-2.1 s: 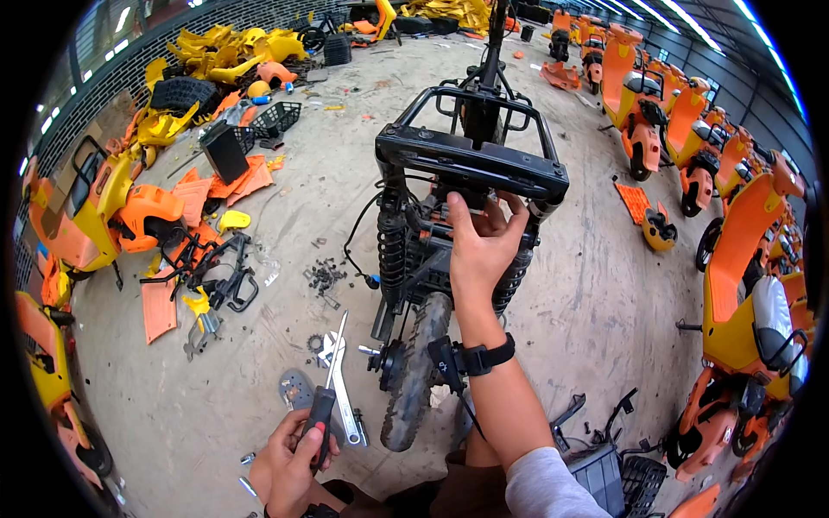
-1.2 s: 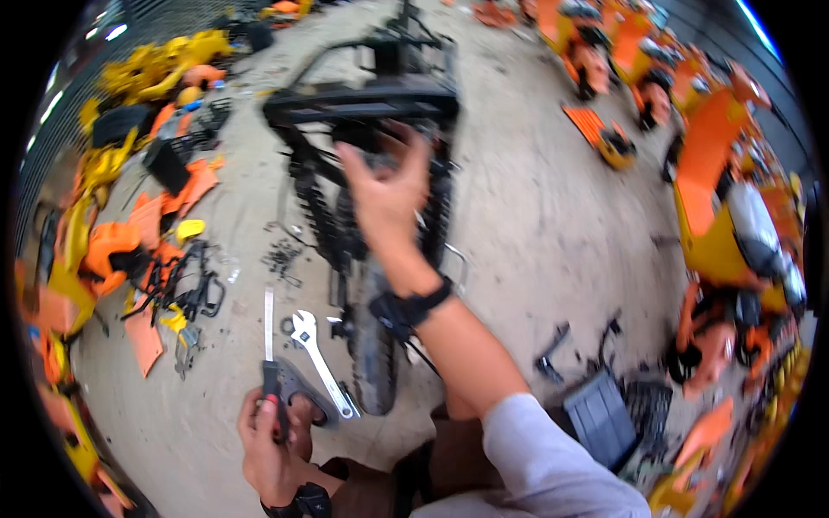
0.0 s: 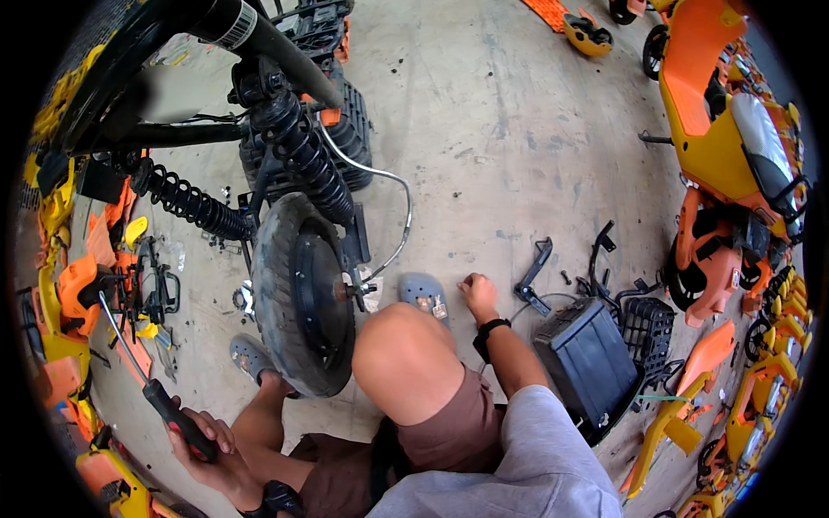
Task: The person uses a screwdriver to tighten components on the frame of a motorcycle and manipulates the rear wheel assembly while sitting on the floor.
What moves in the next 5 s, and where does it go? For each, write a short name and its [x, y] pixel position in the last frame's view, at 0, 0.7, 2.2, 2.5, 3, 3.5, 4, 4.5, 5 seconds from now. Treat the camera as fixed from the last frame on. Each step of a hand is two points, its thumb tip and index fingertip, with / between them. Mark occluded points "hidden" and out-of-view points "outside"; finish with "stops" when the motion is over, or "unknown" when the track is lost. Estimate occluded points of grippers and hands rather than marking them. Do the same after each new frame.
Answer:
screwdriver with black and red handle: [157, 392] [194, 387] [224, 389] [253, 330] [261, 326] [212, 382] [178, 315] [160, 277] [147, 266]
left hand: [165, 429]/[172, 394] [203, 427]/[203, 395] [226, 422]/[225, 391] [229, 410]/[219, 384] [242, 394]/[227, 366] [238, 404]/[214, 376] [188, 362]/[182, 324] [169, 316]/[177, 284] [155, 304]/[163, 273]
right hand: [459, 286]/[466, 285] [494, 269]/[493, 267] [187, 248]/[197, 268] [246, 183]/[256, 178] [246, 203]/[249, 199] [163, 273]/[167, 270] [176, 262]/[172, 280] [161, 269]/[159, 272] [152, 261]/[148, 265]

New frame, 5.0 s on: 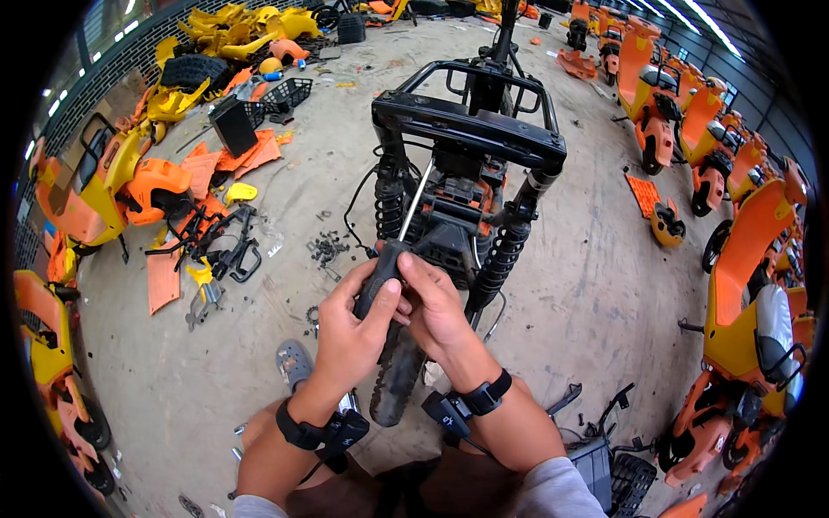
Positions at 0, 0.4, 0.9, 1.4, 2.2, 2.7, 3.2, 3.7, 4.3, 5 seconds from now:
screwdriver with black and red handle: [391, 254] [390, 251] [388, 249] [385, 251] [367, 366] [360, 367] [362, 367] [359, 360] [361, 251] [373, 240]
left hand: [396, 282]/[394, 266] [392, 278]/[394, 267] [390, 277]/[389, 263] [384, 279]/[382, 265] [362, 395]/[362, 370] [353, 396]/[355, 371] [356, 397]/[355, 373] [359, 394]/[349, 370] [359, 284]/[348, 263] [371, 275]/[363, 261]
right hand: [405, 255]/[377, 251] [408, 254]/[375, 251] [408, 255]/[376, 254] [452, 232]/[422, 229] [433, 250]/[398, 248] [421, 260]/[402, 265] [419, 261]/[398, 268] [418, 261]/[391, 257] [422, 251]/[402, 242] [425, 252]/[405, 241]

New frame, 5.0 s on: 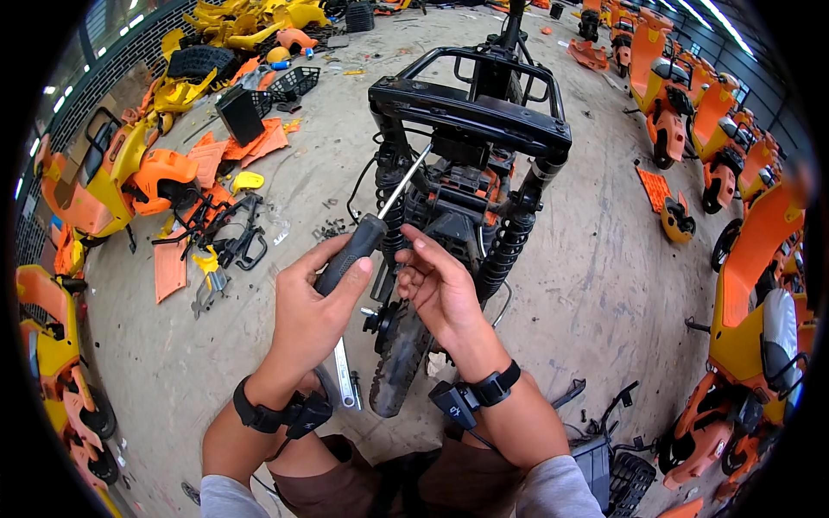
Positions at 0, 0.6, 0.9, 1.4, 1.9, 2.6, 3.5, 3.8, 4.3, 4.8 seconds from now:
screwdriver with black and red handle: [369, 229] [365, 228] [348, 277] [337, 330] [336, 323] [350, 222] [356, 216] stops
left hand: [366, 265]/[360, 251] [361, 264]/[354, 249] [341, 314]/[333, 292] [329, 366]/[323, 339] [331, 360]/[319, 327] [338, 266]/[330, 221] unknown
right hand: [424, 242]/[405, 230] [425, 241]/[403, 232] [446, 229]/[417, 222] [428, 236]/[407, 229] [425, 230]/[398, 239] [434, 153]/[418, 146] [435, 148]/[423, 143] [436, 148]/[424, 143] [405, 163]/[374, 171] [407, 169]/[371, 172]

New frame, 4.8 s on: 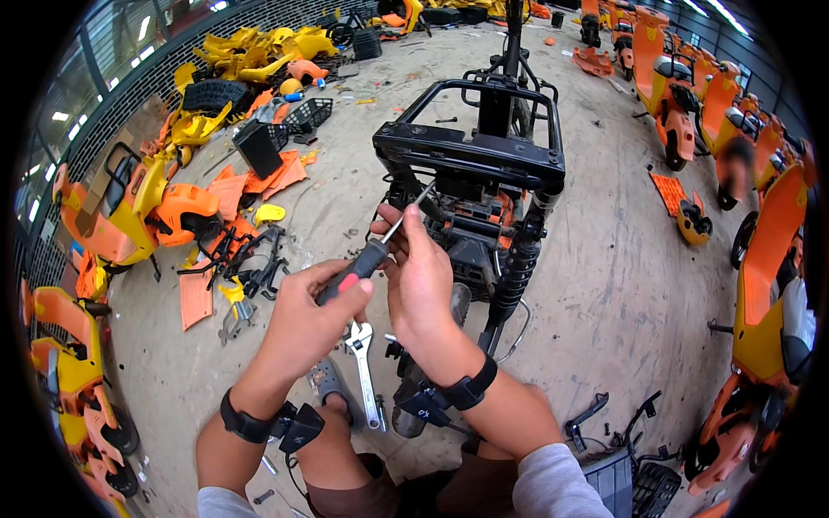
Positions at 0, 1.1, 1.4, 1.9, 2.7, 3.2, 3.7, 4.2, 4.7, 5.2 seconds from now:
left hand: [369, 284]/[366, 279] [377, 301]/[356, 252] [354, 293]/[343, 263] [339, 279]/[322, 245] [345, 294]/[315, 231] [346, 296]/[330, 243] [351, 302]/[320, 230] [350, 302]/[331, 225] [347, 301]/[340, 223] [362, 292]/[356, 228]
right hand: [413, 208]/[381, 211] [396, 235]/[368, 231] [387, 238]/[362, 229] [375, 249]/[364, 237] [372, 258]/[348, 262] [382, 247]/[352, 241] [389, 240]/[360, 232] stops

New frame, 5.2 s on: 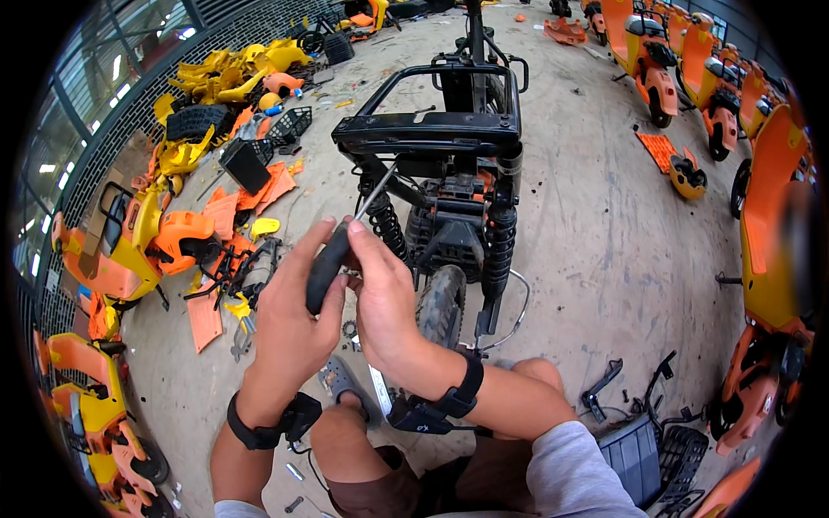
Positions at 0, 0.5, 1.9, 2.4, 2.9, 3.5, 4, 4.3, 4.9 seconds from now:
screwdriver with black and red handle: [345, 232] [347, 233] [265, 423] [284, 428] [362, 427] [374, 434] [375, 431] [379, 429] [380, 425]
left hand: [339, 281]/[323, 221] [336, 265]/[320, 226] [253, 433]/[273, 424] [272, 440]/[290, 435] [350, 448]/[369, 435] [366, 446]/[379, 441] [372, 445]/[379, 435] [381, 444]/[378, 430] [382, 443]/[376, 429]
right hand: [357, 228]/[336, 225] [362, 224]/[339, 227] [556, 387]/[560, 388] [550, 383]/[555, 385] [576, 344]/[565, 331] [425, 337]/[415, 347] [418, 336]/[415, 350] stops

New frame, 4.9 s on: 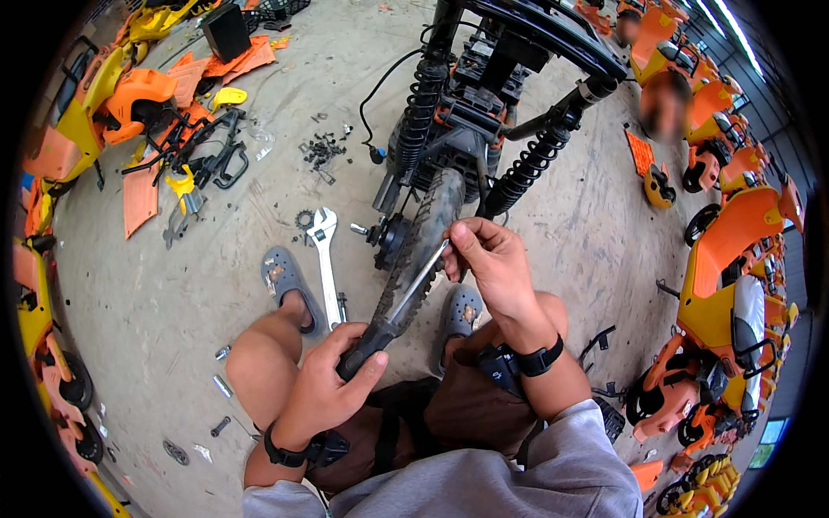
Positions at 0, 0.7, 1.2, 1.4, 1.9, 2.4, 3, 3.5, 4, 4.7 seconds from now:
screwdriver with black and red handle: [378, 334] [378, 334] [378, 341] [379, 339] [395, 316] [450, 205] [468, 177] [451, 150] [458, 140] [470, 129]
left hand: [381, 358]/[370, 338] [381, 356]/[369, 338] [376, 360]/[379, 347] [384, 357]/[379, 341] [396, 341]/[390, 321] [454, 230]/[447, 224] [468, 197]/[461, 200] [466, 176]/[442, 166] [470, 173]/[450, 150] [494, 158]/[473, 114]
right hand: [456, 225]/[445, 239] [452, 225]/[441, 241] [453, 231]/[442, 244] [452, 228]/[439, 239] [453, 243]/[428, 230] [516, 133]/[483, 122] [543, 94]/[507, 84] [521, 84]/[494, 77] [524, 81]/[501, 73] [527, 81]/[500, 72]

